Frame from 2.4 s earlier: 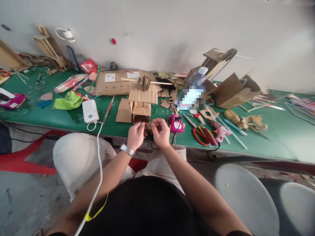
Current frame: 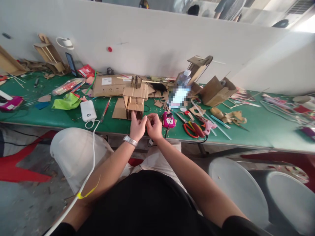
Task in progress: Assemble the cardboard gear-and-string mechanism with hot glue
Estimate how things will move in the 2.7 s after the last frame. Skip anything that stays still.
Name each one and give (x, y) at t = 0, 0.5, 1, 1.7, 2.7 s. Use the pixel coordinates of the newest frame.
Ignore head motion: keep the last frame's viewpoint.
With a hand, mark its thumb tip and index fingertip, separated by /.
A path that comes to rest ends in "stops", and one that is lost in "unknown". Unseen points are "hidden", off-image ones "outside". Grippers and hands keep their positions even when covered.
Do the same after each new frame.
cardboard mechanism with wooden axle: (135, 98) (134, 96) (135, 98) (139, 103) (139, 104)
left hand: (146, 114)/(137, 107) (141, 106)/(140, 110) (140, 106)/(139, 114) (137, 112)/(139, 121) (128, 111)/(139, 120)
right hand: (146, 118)/(148, 116) (148, 116)/(150, 115) (155, 87)/(152, 86) (144, 86)/(146, 85) unknown

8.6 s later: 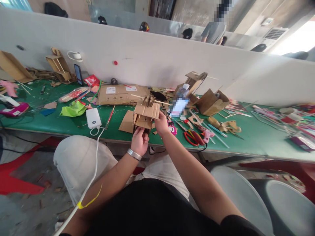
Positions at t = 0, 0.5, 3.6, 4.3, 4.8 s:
left hand: (143, 124)/(144, 127) (147, 131)/(142, 128) unknown

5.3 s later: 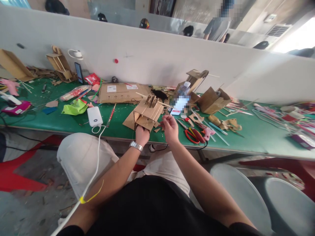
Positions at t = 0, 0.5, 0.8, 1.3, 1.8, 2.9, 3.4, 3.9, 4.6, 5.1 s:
small square cardboard piece: (157, 125) (157, 125) (157, 125) (157, 125) (157, 125) (157, 125) (157, 125) (156, 125) (160, 138) (162, 140)
small triangular cardboard scrap: (157, 130) hidden hidden hidden hidden (156, 132) (159, 140) (153, 136) stops
right hand: (162, 119)/(162, 118) (150, 130)/(149, 123) (152, 127)/(150, 122) (152, 127)/(149, 122) (153, 127)/(150, 121) (158, 132)/(153, 132) (160, 136)/(156, 137) (156, 131)/(151, 127) (162, 143)/(156, 140) (166, 140)/(165, 141)

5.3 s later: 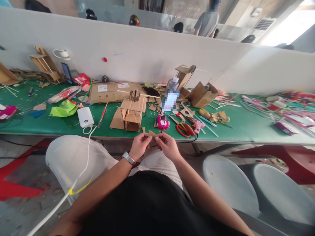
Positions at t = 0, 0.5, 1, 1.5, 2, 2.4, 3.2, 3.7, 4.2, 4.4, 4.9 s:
red and yellow scissors: (182, 128) (181, 126) (180, 125) (186, 122) (161, 158) (158, 159) (155, 161) (154, 160) (152, 153) (151, 153) (157, 149)
small square cardboard piece: (152, 134) (145, 132) (145, 129) (145, 130) (147, 131) (151, 134) (150, 135) (150, 136) (147, 133) (146, 133) (149, 139)
left hand: (153, 136)/(150, 138) (147, 131)/(144, 134) (147, 131)/(144, 136) (145, 130)/(143, 136) (146, 131)/(143, 137) (150, 134)/(146, 141) (149, 133)/(145, 141) (150, 133)/(145, 142) (148, 130)/(144, 138) (148, 130)/(143, 137) (151, 133)/(147, 141)
right hand: (157, 135)/(157, 138) (182, 130)/(181, 125) (181, 127)/(181, 120) (186, 120)/(183, 115) (160, 159)/(153, 150) (154, 156)/(150, 149) (151, 157)/(149, 150) (150, 156)/(147, 150) (148, 150)/(146, 146) (147, 149)/(145, 146) (151, 146)/(152, 144)

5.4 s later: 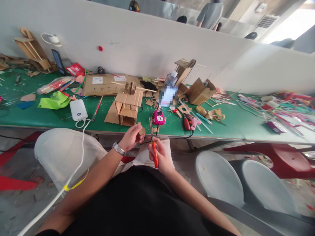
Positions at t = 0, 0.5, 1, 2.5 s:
red and yellow scissors: (154, 148) (155, 148) (155, 151) (151, 155)
small square cardboard piece: (142, 132) (149, 136) (143, 130) (145, 132)
left hand: (143, 124)/(140, 131) (151, 135)/(147, 141) (143, 127)/(139, 137) (145, 129)/(141, 139)
right hand: (148, 144)/(148, 140) (147, 141)/(149, 143) (146, 145)/(147, 146) (143, 147)/(145, 149)

